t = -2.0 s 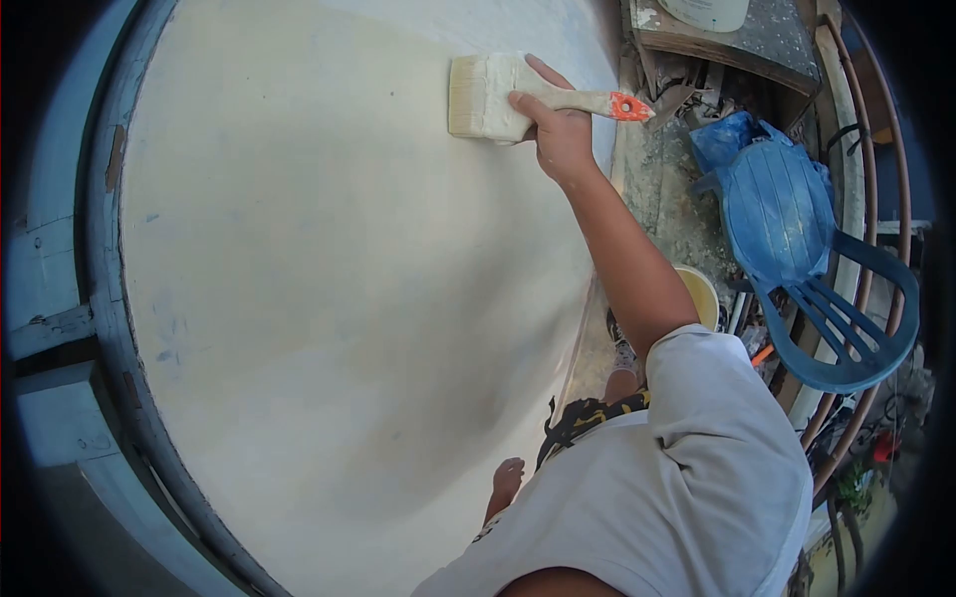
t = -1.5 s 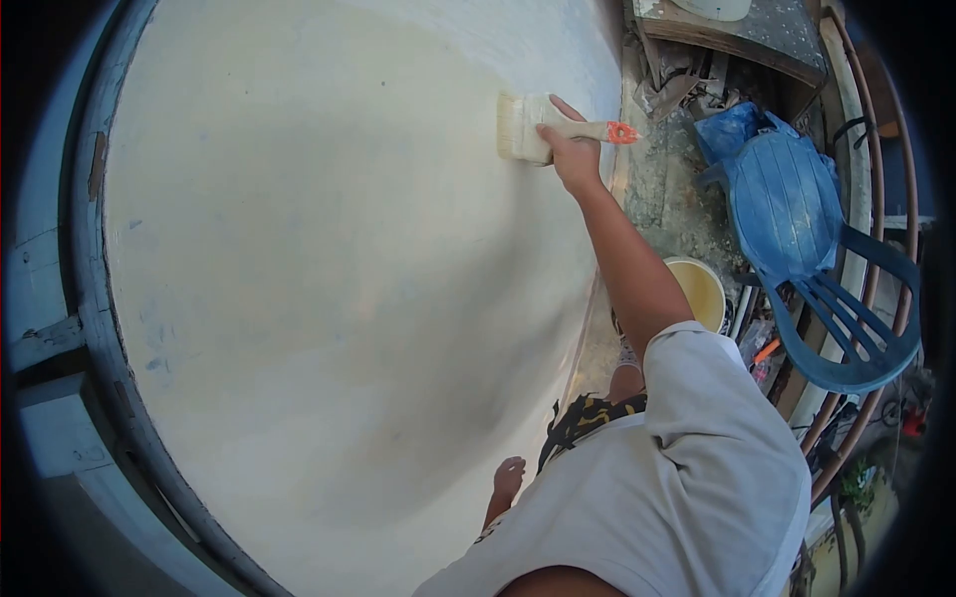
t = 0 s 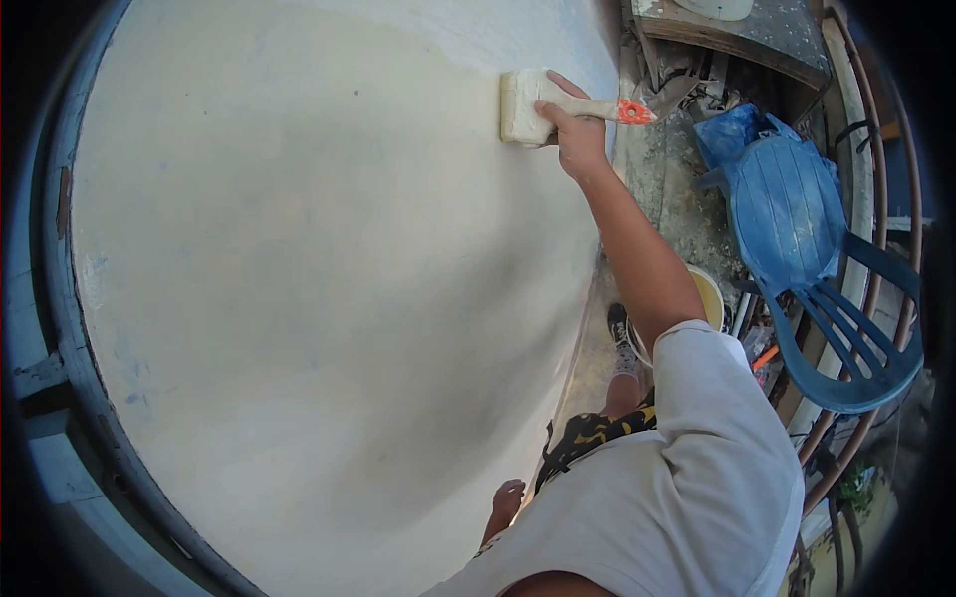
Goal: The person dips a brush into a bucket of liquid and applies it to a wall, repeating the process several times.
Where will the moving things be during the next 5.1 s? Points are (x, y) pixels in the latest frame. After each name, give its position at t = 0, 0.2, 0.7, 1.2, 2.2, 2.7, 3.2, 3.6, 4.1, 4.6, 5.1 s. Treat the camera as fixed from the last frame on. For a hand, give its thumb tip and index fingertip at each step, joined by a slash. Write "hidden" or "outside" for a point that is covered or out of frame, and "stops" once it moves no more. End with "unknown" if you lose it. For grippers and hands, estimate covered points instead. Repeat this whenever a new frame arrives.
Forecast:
wide paintbrush with orange-tipped handle: (556, 107) (555, 117) (541, 87) (638, 249) (702, 322) (689, 287) (727, 351) (743, 351) (742, 343) (723, 351) (686, 335)
white bucket of cream paint: (684, 307) (684, 307) (684, 307) (684, 307) (684, 307) (684, 307) (684, 307) (684, 307) (684, 307) (684, 307) (649, 365)
blue plastic chair: (799, 261) (799, 261) (799, 261) (799, 261) (799, 261) (799, 261) (799, 261) (798, 248) (807, 233) (793, 247) (793, 247)
left hand: (522, 483)/(521, 481) (521, 478)/(519, 476) (530, 477)/(531, 470) (550, 447)/(549, 440) (624, 376)/(624, 376) (655, 286)/(644, 269) (721, 303)/(730, 295) (743, 287)/(755, 283) (750, 269)/(763, 272) (689, 287)/(689, 282) (650, 320)/(641, 300)
right hand: (538, 105)/(546, 76) (548, 114)/(555, 89) (532, 85)/(540, 51) (631, 253)/(638, 213) (693, 327)/(695, 309) (686, 291)/(686, 280) (717, 358)/(729, 357) (737, 356)/(752, 356) (736, 347)/(746, 351) (715, 357)/(729, 348) (680, 337)/(680, 322)

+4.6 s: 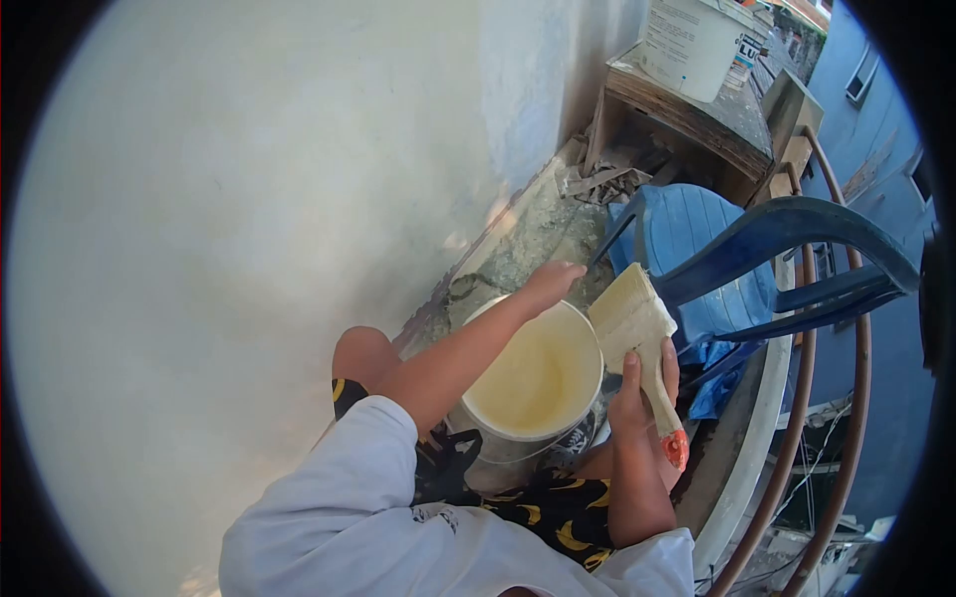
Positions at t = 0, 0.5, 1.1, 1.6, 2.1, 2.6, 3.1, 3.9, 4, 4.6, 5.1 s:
wide paintbrush with orange-tipped handle: (645, 346) (561, 351) (535, 372) (533, 394) (531, 402) (530, 402) (529, 404) (543, 385) (546, 384) (555, 373) (564, 359)
white bucket of cream paint: (527, 373) (514, 367) (536, 382) (535, 404) (535, 409) (537, 408) (538, 408) (539, 395) (539, 389) (527, 379) (524, 376)
left hand: (582, 268)/(577, 279) (503, 309)/(494, 289) (478, 326)/(479, 323) (498, 346)/(499, 336) (504, 355)/(511, 343) (508, 354)/(512, 342) (514, 355)/(515, 343) (512, 334)/(518, 323) (511, 332)/(517, 316) (470, 327)/(467, 325) (472, 338)/(467, 329)
right hand: (629, 360)/(659, 339) (547, 354)/(554, 326) (537, 382)/(533, 368) (535, 403)/(530, 393) (529, 409)/(527, 398) (529, 409)/(526, 399) (529, 409)/(526, 399) (533, 386)/(543, 376) (537, 387)/(544, 375) (547, 376)/(549, 353) (553, 366)/(564, 336)

